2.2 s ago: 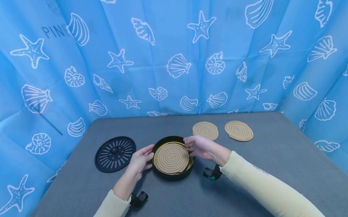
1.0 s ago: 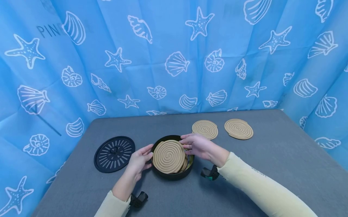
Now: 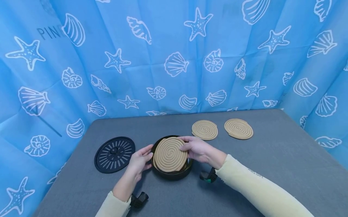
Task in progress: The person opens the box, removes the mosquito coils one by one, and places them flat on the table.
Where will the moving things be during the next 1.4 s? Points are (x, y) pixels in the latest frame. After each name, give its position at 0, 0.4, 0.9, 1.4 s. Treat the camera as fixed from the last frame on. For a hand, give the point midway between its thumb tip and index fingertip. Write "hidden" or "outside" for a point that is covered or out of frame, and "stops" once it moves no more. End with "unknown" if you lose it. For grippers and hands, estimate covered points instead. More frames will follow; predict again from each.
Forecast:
tan spiral mosquito coil: (171, 154) (182, 146) (200, 135) (217, 132)
right hand: (181, 143) (194, 136) (213, 126) (230, 122)

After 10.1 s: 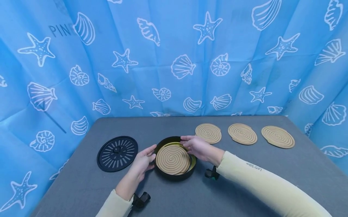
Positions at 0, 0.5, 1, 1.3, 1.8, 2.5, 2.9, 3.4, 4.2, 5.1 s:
tan spiral mosquito coil: (172, 160) (172, 160) (173, 159) (172, 158) (171, 157) (171, 157) (172, 157) (174, 157) (194, 153) (220, 166)
right hand: (186, 142) (185, 144) (184, 143) (185, 141) (185, 141) (183, 144) (181, 145) (184, 145) (204, 140) (225, 152)

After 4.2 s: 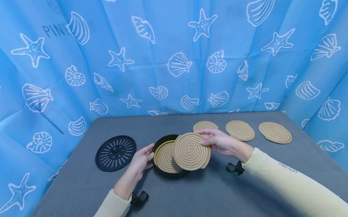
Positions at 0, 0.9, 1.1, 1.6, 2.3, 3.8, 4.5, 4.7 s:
tan spiral mosquito coil: (191, 151) (217, 163) (216, 164) (215, 166) stops
right hand: (201, 138) (222, 150) (220, 150) (219, 149) (219, 138) (189, 141) stops

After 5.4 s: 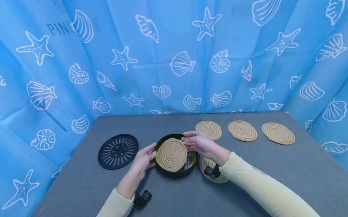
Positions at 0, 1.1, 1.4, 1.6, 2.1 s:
right hand: (187, 139) (180, 145) (181, 146) (183, 144) unknown

